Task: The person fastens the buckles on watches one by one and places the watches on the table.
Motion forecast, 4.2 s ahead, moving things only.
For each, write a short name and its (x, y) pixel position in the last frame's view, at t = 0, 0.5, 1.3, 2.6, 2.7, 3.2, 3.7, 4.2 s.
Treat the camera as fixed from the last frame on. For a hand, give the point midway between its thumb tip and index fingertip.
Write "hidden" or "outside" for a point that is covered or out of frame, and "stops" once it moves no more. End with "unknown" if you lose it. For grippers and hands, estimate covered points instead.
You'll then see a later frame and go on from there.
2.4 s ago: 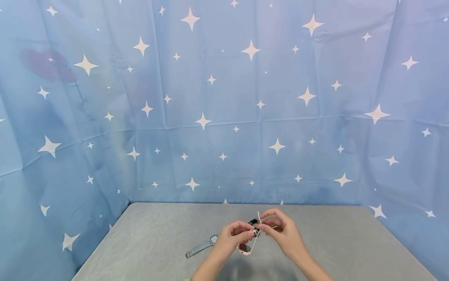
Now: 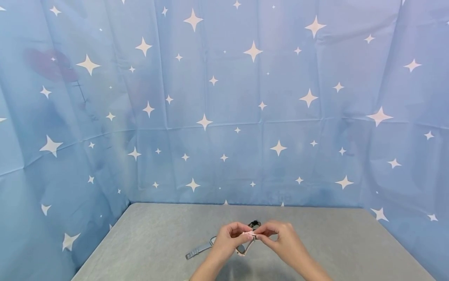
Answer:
pink wristwatch: (245, 246) (250, 245) (254, 240) (254, 243) (254, 243) (252, 242) stops
left hand: (258, 233) (260, 232) (259, 233) (249, 239) (249, 240) (258, 234) stops

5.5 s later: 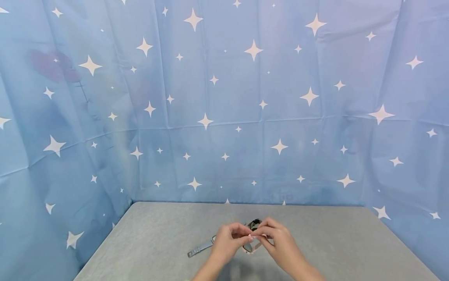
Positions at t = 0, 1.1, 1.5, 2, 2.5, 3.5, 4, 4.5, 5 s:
pink wristwatch: (250, 245) (248, 250) (247, 246) (245, 241) (250, 239) (251, 238) (245, 237) (246, 237) (249, 244)
left hand: (259, 235) (258, 238) (253, 234) (250, 229) (253, 230) (253, 235) (247, 235) (247, 236) (250, 243)
right hand: (259, 239) (257, 234) (256, 233) (254, 237) (257, 234) (259, 233) (254, 231) (253, 233) (256, 240)

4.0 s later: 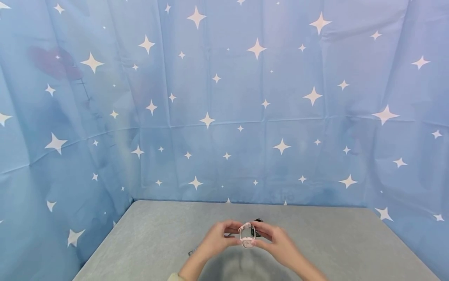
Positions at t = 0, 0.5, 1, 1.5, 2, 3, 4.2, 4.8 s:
pink wristwatch: (247, 237) (247, 237) (250, 244) (253, 249) stops
blue strap wristwatch: (191, 253) (191, 253) (191, 253) (191, 253) (191, 253) (191, 253) (217, 241) (218, 245)
left hand: (249, 235) (249, 236) (251, 243) (254, 249) (252, 247) (238, 240) (216, 246) (215, 250)
right hand: (255, 232) (254, 233) (257, 241) (259, 247) (263, 248) (266, 247) (268, 250) (264, 252)

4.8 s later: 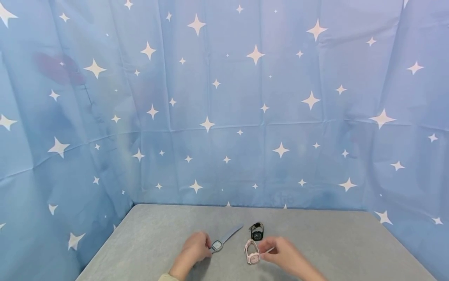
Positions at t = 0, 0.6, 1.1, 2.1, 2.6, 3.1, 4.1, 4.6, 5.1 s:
blue strap wristwatch: (217, 246) (218, 238) (226, 236) (246, 236) (245, 237) (244, 240) (254, 239) (259, 237) (263, 238)
left hand: (214, 254) (217, 242) (226, 240) (245, 240) (245, 241) (242, 240) (241, 240) (240, 235) (237, 230)
right hand: (264, 255) (261, 259) (257, 259) (260, 229) (265, 219) (262, 221) (280, 216) stops

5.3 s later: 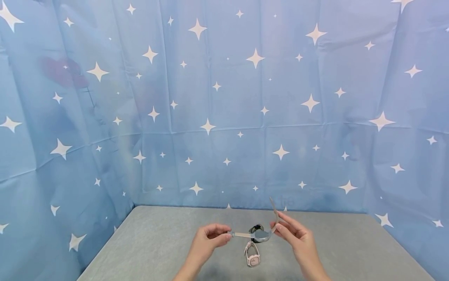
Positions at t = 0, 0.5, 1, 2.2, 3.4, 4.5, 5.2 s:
blue strap wristwatch: (261, 237) (260, 241) (256, 241) (254, 244) (253, 247) stops
left hand: (236, 232) (236, 230) (230, 225) (233, 222) (238, 224) (241, 229) (242, 231)
right hand: (283, 218) (277, 223) (271, 226) (266, 231) (262, 235) (258, 242) (260, 241)

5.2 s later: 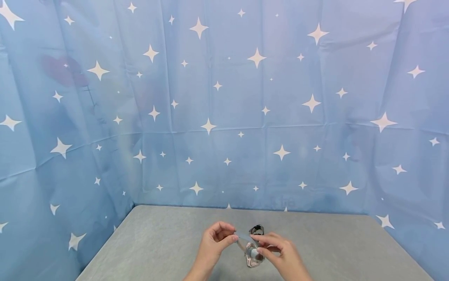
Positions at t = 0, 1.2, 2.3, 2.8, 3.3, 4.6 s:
blue strap wristwatch: (253, 251) (250, 255) (246, 257) (246, 259) (245, 262) (249, 257)
left hand: (243, 231) (246, 235) (257, 245) (258, 250) stops

